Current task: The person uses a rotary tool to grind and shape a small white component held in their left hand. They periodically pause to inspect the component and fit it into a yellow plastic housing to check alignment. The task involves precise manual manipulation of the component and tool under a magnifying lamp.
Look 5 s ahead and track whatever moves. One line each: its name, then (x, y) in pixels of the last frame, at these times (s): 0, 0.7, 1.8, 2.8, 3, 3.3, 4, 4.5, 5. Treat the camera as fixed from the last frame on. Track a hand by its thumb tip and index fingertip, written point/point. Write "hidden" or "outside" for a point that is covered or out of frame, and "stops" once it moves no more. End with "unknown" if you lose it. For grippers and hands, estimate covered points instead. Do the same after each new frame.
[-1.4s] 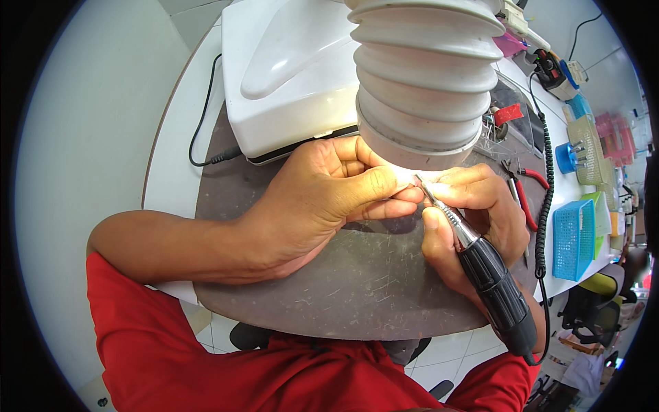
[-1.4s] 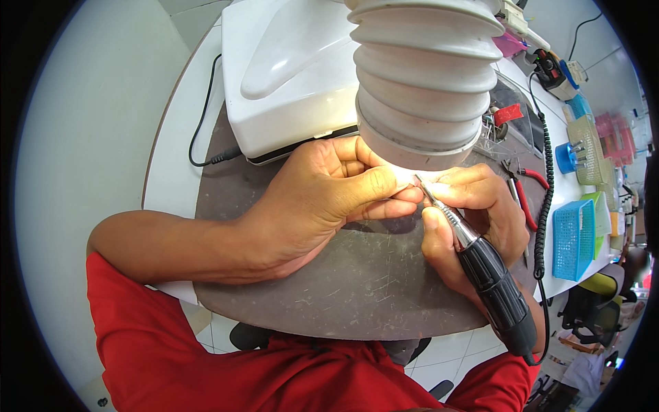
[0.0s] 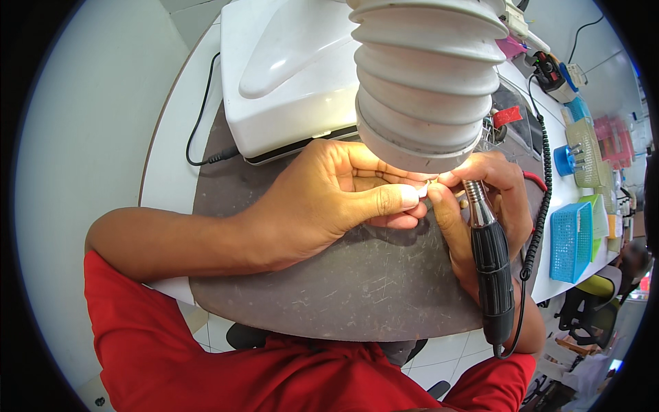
small beige fitting die: (432, 184) (444, 208) (440, 206) (440, 208) (440, 208) (438, 213) (441, 205) (439, 211) (436, 202)
left hand: (418, 191)/(430, 182) (416, 180)/(427, 180) (412, 185)/(424, 173) stops
right hand: (437, 191)/(460, 170) (441, 221)/(465, 204) (440, 224)/(460, 202) (441, 227)/(459, 206) (440, 229)/(460, 205) (439, 227)/(459, 204) (440, 225)/(460, 203) (439, 227)/(459, 202) (440, 219)/(458, 197)

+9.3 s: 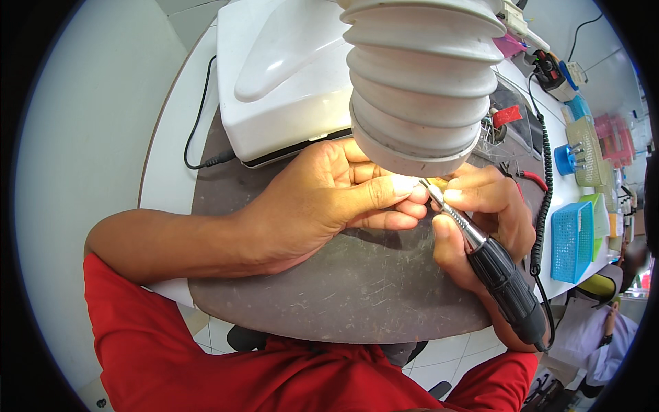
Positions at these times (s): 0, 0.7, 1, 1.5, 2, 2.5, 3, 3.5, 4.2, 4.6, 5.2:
black and silver rotary tool: (493, 266) (497, 267) (490, 281) (494, 273) (495, 277) (491, 276) (508, 267) (493, 262) (497, 262) (496, 268) (483, 264)
small white component: (417, 182) (416, 182) (413, 182) (417, 183) (414, 186) (415, 189) (414, 185) (427, 192) (424, 196) (426, 198) (418, 194)
small beige fitting die: (436, 206) (441, 202) (437, 219) (439, 209) (440, 216) (436, 217) (455, 203) (438, 189) (439, 192) (438, 196) (429, 190)
right hand: (438, 223)/(455, 197) (441, 220)/(459, 194) (432, 234)/(457, 211) (441, 224)/(459, 201) (439, 231)/(460, 209) (440, 231)/(452, 211) (449, 223)/(478, 194) (440, 201)/(462, 180) (441, 207)/(463, 182) (440, 210)/(465, 187) (432, 204)/(450, 183)

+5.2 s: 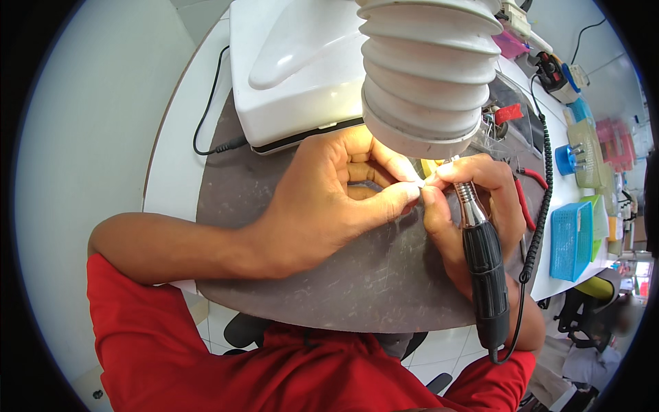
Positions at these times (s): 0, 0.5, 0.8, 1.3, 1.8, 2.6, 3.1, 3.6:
black and silver rotary tool: (482, 252) (476, 254) (481, 260) (490, 266) (485, 265) stops
small white component: (420, 183) (414, 166) (413, 169) (417, 178) stops
small beige fitting die: (430, 180) (438, 187) (439, 202) (438, 204) (434, 204) stops
left hand: (407, 195)/(409, 176) (405, 170)/(403, 156) (406, 172)/(407, 153) (404, 183)/(411, 161) stops
right hand: (433, 194)/(451, 173) (436, 196)/(449, 180) (432, 213)/(445, 186) (436, 220)/(455, 194) (434, 220)/(455, 199) (433, 219)/(453, 199) stops

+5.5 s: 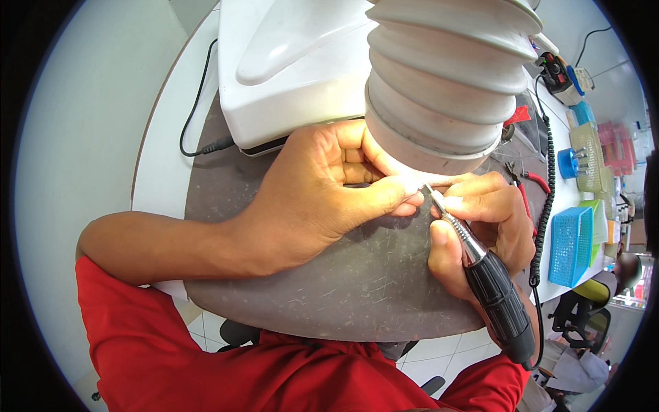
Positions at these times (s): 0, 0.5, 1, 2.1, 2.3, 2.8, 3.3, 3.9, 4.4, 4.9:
black and silver rotary tool: (488, 278) (493, 279) (489, 280) (487, 287) (499, 290) (485, 283) stops
right hand: (434, 227)/(453, 201) (441, 228)/(460, 203) (435, 230)/(454, 204) (430, 247)/(461, 226) (442, 244)/(474, 223) (432, 228)/(462, 209) (437, 229)/(461, 204) stops

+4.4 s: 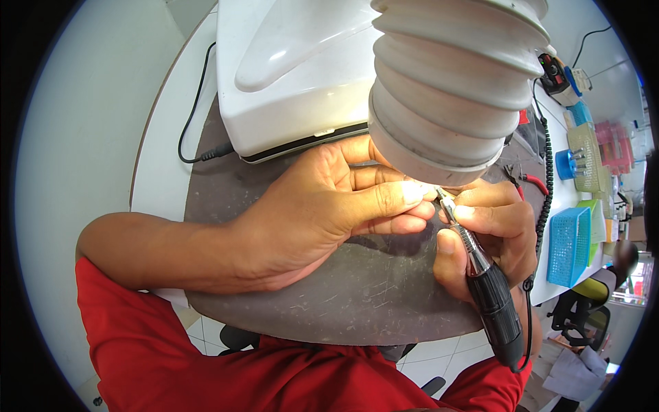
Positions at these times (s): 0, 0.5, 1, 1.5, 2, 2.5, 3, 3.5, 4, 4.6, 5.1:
black and silver rotary tool: (487, 286) (484, 290) (501, 285) (484, 300) (489, 293) (484, 293) stops
right hand: (437, 233)/(462, 211) (437, 236)/(459, 211) (445, 235)/(480, 214) (426, 250)/(461, 231) (441, 240)/(471, 219) (431, 232)/(457, 214) (435, 236)/(460, 213) (439, 235)/(460, 211) (430, 233)/(457, 211) (437, 234)/(461, 209) (431, 233)/(458, 209)

